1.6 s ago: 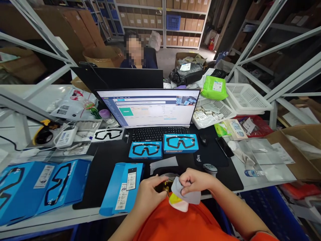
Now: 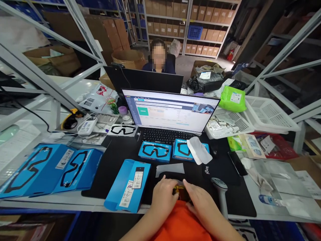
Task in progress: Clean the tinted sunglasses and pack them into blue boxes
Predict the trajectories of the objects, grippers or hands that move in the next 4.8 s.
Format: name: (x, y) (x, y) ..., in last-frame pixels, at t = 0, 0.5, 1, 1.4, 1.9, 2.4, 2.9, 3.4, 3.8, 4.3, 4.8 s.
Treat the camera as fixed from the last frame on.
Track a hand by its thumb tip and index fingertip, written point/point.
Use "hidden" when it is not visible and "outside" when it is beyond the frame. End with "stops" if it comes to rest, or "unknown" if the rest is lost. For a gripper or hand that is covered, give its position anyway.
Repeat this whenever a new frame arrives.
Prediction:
yellow tinted lens: (180, 191) (183, 192) (209, 195) (210, 193) (210, 184) (194, 185) (196, 188) (196, 193) (199, 197) (198, 200) (197, 197)
white protective paper sheet: (170, 169) (170, 169) (172, 168) (171, 168) (173, 177) (164, 185) (166, 182) (158, 182) (159, 181) (160, 184) (171, 185)
left hand: (172, 193)/(181, 186) (176, 205)/(184, 169) (180, 169)/(181, 170) (182, 167)/(181, 166) (169, 177)/(166, 171) (161, 183)/(160, 183) (160, 187)/(165, 187) (163, 190)/(169, 191) (165, 190)/(171, 191) (166, 191)/(171, 193) (167, 194)/(173, 194)
right hand: (194, 201)/(183, 181) (197, 203)/(190, 179) (221, 214)/(218, 189) (222, 215)/(221, 189) (223, 205)/(225, 183) (212, 212)/(203, 180) (216, 217)/(208, 184) (212, 215)/(209, 185) (216, 215)/(211, 191) (216, 214)/(212, 196) (211, 219)/(206, 189)

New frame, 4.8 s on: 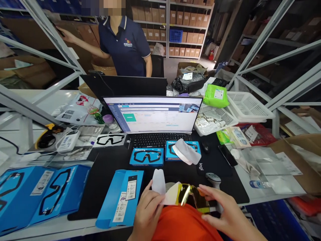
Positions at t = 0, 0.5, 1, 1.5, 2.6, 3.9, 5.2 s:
yellow tinted lens: (190, 196) (188, 195) (187, 196) (188, 206) (181, 214) (178, 208) (183, 198)
white protective paper sheet: (164, 189) (163, 193) (165, 197) (166, 210) (167, 223) (168, 186) (176, 197)
left hand: (160, 199)/(166, 198) (167, 207)/(174, 202) (166, 207)/(172, 203) (168, 230)/(178, 220) (166, 208)/(174, 206) (172, 205)/(168, 207) (171, 185)/(167, 191)
right hand: (205, 215)/(198, 186) (199, 219)/(189, 187) (200, 217)/(189, 190) (203, 223)/(188, 194) (193, 230)/(178, 209) (207, 238)/(182, 235) (188, 194)/(176, 194)

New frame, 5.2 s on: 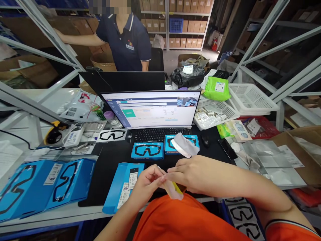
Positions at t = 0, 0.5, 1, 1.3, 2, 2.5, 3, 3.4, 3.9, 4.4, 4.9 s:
yellow tinted lens: (176, 187) (161, 165) (162, 161) (162, 166) (162, 167) (132, 143) (116, 145) (110, 152) (141, 164) (146, 182) (156, 179)
white protective paper sheet: (171, 187) (157, 176) (158, 176) (158, 181) (157, 185) (142, 159) (135, 157) (135, 162) (147, 182) (153, 188) (159, 192)
left hand: (165, 176)/(162, 181) (147, 169)/(146, 175) (148, 172)/(148, 176) (149, 177)/(148, 180) (151, 180)/(152, 181) (125, 158)/(124, 154) (99, 160)/(103, 158) (98, 165)/(103, 162) (132, 180)/(131, 177) (137, 196)/(134, 195) (144, 190)/(147, 189)
right hand: (180, 184)/(169, 184) (178, 180)/(176, 156) (169, 173)/(166, 177) (169, 178)/(170, 180) (174, 177)/(171, 179) (159, 164)/(172, 138) (155, 168)/(153, 170) (167, 167)/(167, 165) (154, 170)/(157, 168) (162, 190)/(164, 191) (170, 188)/(172, 190)

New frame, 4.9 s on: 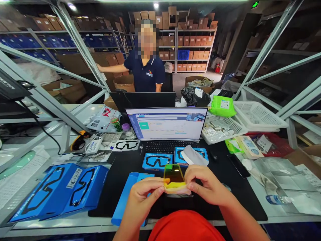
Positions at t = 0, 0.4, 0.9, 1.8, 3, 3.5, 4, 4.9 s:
yellow tinted lens: (175, 178) (176, 178) (174, 177) (177, 182) (186, 197) (184, 199) (181, 200) (180, 199)
white protective paper sheet: (178, 189) (176, 185) (173, 182) (176, 184) (186, 197) (184, 199) (180, 200) (179, 200)
left hand: (165, 187)/(167, 187) (163, 189)/(167, 187) (162, 179)/(161, 180) (169, 171)/(169, 175) (170, 215)/(172, 202) (169, 217)/(172, 209) (167, 220)/(172, 205) (174, 214)/(179, 192)
right hand: (187, 184)/(188, 189) (187, 184)/(188, 189) (187, 179)/(185, 182) (188, 176)/(188, 181) (198, 193)/(195, 191) (195, 192)/(192, 193) (191, 194)/(187, 193) (189, 202)/(183, 197)

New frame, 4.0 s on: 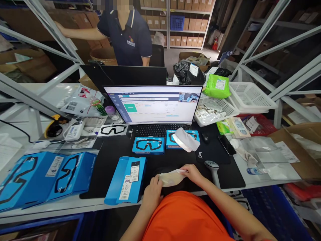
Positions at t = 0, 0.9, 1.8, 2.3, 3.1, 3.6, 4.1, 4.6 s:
black zippered glasses case: (172, 182) (172, 182) (176, 179) (173, 175) (170, 176) (167, 181) (168, 181) (171, 183)
black and white product tag: (134, 171) (134, 171) (134, 171) (134, 171) (134, 171) (130, 177) (148, 163) hidden
left hand: (158, 196)/(163, 184) (165, 190)/(170, 173) (169, 187)/(171, 171) (168, 184)/(167, 170) (165, 187)/(166, 169) (168, 191)/(166, 169) (169, 190)/(166, 172) (165, 193)/(168, 180)
right hand: (181, 173)/(178, 173) (179, 180)/(174, 176) (186, 189)/(181, 178) (194, 181)/(190, 175) (176, 171)/(171, 172) (134, 174)/(127, 177) (156, 165)/(152, 164) (179, 177)/(173, 177)

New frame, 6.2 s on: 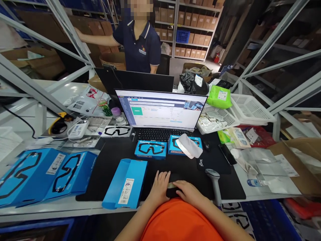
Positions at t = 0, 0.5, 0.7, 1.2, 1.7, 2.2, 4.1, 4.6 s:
black zippered glasses case: (174, 186) (174, 184) (174, 184) (175, 183) (176, 184) (175, 182) hidden (167, 189)
right hand: (177, 191)/(172, 185) (187, 192)/(182, 185) (183, 194)/(180, 182) (176, 189)/(180, 179) (190, 189)/(186, 182) (196, 184)/(191, 178) (169, 163)/(157, 165) (178, 161)/(177, 167)

